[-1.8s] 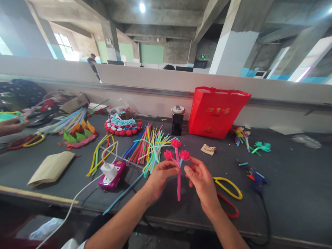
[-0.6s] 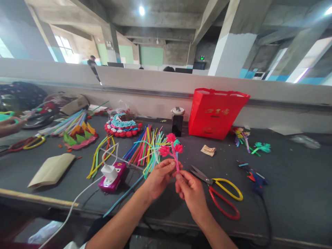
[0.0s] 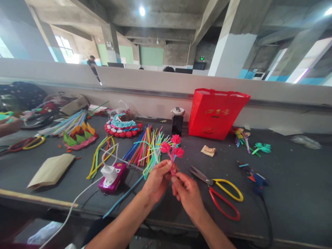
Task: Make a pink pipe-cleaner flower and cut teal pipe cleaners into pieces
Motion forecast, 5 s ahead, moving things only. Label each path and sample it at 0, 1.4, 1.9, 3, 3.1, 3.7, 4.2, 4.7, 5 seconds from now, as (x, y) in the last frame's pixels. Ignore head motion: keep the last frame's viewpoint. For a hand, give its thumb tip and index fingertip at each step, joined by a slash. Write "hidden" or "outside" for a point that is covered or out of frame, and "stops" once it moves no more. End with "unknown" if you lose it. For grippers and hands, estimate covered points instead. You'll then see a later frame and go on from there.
pink pipe-cleaner flower: (173, 152) (176, 158) (186, 167) (190, 175) (191, 177) (185, 173) (190, 175) (191, 178) (191, 177)
left hand: (174, 162)/(173, 170) (178, 165)/(176, 175) (186, 172)/(182, 183) (191, 180)/(189, 188) (192, 182)/(189, 191) (183, 175)/(183, 185) (190, 178)/(187, 190) (192, 180)/(187, 192) (191, 180)/(187, 193)
right hand: (171, 176)/(169, 183) (178, 179)/(174, 178) (204, 166)/(204, 159) (205, 168)/(202, 165) (204, 169)/(203, 172) (226, 158)/(222, 166) (203, 168)/(202, 162) (208, 165)/(205, 166) (209, 171)/(206, 169)

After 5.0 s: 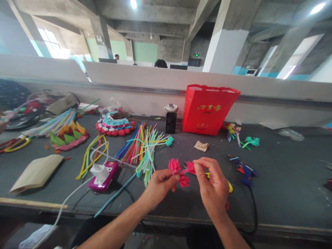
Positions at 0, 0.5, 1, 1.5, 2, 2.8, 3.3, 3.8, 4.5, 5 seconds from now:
pink pipe-cleaner flower: (181, 173) (181, 176) (170, 164) (171, 169) (174, 170) (169, 160) (164, 158) (174, 154) (159, 153) (162, 152)
left hand: (181, 175)/(178, 188) (181, 181)/(177, 192) (173, 167)/(172, 170) (176, 170)/(176, 176) (178, 173)/(176, 178) (176, 169)/(178, 170) (170, 164)/(173, 168) (176, 170)/(178, 170) (168, 163)/(166, 165) (169, 163)/(168, 166)
right hand: (198, 165)/(195, 164) (188, 169)/(187, 169) (195, 162)/(192, 161) (183, 168)/(183, 169) (186, 168)/(185, 170) (168, 177)/(165, 182) (166, 181)/(163, 191) (174, 173)/(170, 177) (166, 179)/(161, 187) (166, 180)/(163, 190)

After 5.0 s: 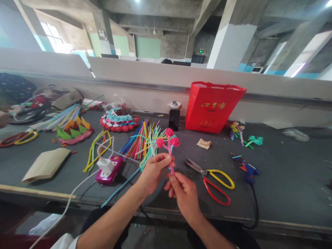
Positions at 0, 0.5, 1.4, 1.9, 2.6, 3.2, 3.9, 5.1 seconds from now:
pink pipe-cleaner flower: (169, 146) (173, 140) (195, 148) (190, 146) (227, 139) (261, 136) (249, 140) (249, 140)
teal flower with yellow and green stems: (172, 137) (172, 137) (172, 137) (172, 137) (172, 137) (172, 137) (172, 137) (179, 130)
left hand: (174, 158)/(171, 161) (174, 159)/(174, 162) (187, 173)/(185, 179) (189, 177)/(187, 177) (189, 184)/(187, 186) (187, 190)/(189, 191) (170, 159)/(172, 163) (171, 144)/(171, 149)
right hand: (170, 174)/(166, 185) (175, 171)/(172, 168) (185, 164)/(184, 159) (186, 164)/(184, 163) (215, 155)/(214, 153) (251, 143)/(251, 146) (178, 164)/(174, 164) (176, 157)/(174, 154)

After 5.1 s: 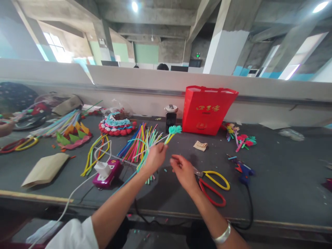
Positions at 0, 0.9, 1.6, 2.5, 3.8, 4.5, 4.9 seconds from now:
teal flower with yellow and green stems: (173, 133) (192, 150) (187, 153) (193, 153) (196, 158) (203, 146) (212, 150)
left hand: (166, 146)/(167, 152) (180, 175)/(180, 180) (181, 171)/(181, 178) (175, 165)/(177, 169) (187, 179)/(186, 188) (179, 173)/(178, 177) (156, 161)/(152, 147)
right hand: (171, 160)/(170, 157) (185, 155)/(182, 155) (180, 159)/(177, 160) (193, 155)/(191, 155) (190, 155)/(185, 163) (197, 154)/(192, 156) (216, 157)/(213, 159)

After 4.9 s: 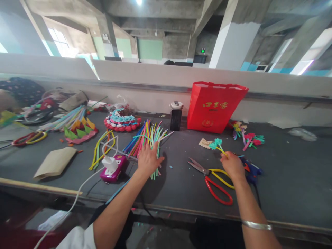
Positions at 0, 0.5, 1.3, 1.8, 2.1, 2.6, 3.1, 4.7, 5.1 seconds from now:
teal flower with yellow and green stems: (218, 147) (215, 152) (218, 155) stops
bunch of pastel pipe cleaners: (155, 142) (158, 141) (167, 143) (163, 142) (162, 141) (166, 143) (168, 144) (170, 149) (169, 147)
teal pipe cleaner: hidden hidden hidden hidden hidden hidden hidden (182, 147) (192, 145)
left hand: (162, 157)/(158, 143) (156, 148)/(154, 140) (169, 154)/(162, 142) (166, 152)/(158, 141) (165, 152)/(157, 140) (167, 156)/(164, 145) (170, 158)/(166, 148) (167, 155)/(169, 158) (168, 153)/(164, 156)
right hand: (223, 155)/(219, 157) (211, 151)/(211, 147) (171, 159)/(175, 150) (170, 158)/(169, 159) (165, 164)/(165, 168) (171, 159)/(172, 165) (174, 160)/(174, 160) (187, 151)/(187, 152) (204, 146)/(203, 148)

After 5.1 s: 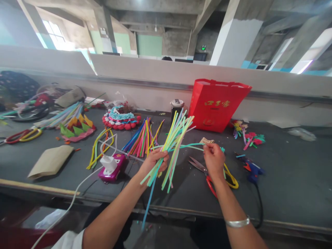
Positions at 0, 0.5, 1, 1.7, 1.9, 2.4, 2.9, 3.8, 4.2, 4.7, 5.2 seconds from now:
bunch of pastel pipe cleaners: (171, 147) (149, 137) (149, 137) (146, 137) (147, 137) (153, 133) (150, 127) (144, 133) stops
teal pipe cleaner: (193, 145) (209, 144) (225, 143) (183, 141) (193, 137) (186, 141) (175, 145) (179, 148) (180, 149) (180, 149) (184, 148)
small teal pipe-cleaner pieces: hidden hidden hidden (157, 156) (157, 156) (157, 156) (157, 156) (157, 156) (157, 156) (162, 159) (170, 166)
left hand: (169, 153)/(165, 155) (152, 142)/(152, 142) (152, 142)/(153, 141) (149, 143)/(147, 140) (149, 142)/(147, 141) (152, 141)/(157, 138) (150, 138)/(150, 138) (157, 142)/(155, 138) (159, 148)/(157, 144) (156, 161)/(159, 158) (164, 161)/(167, 160)

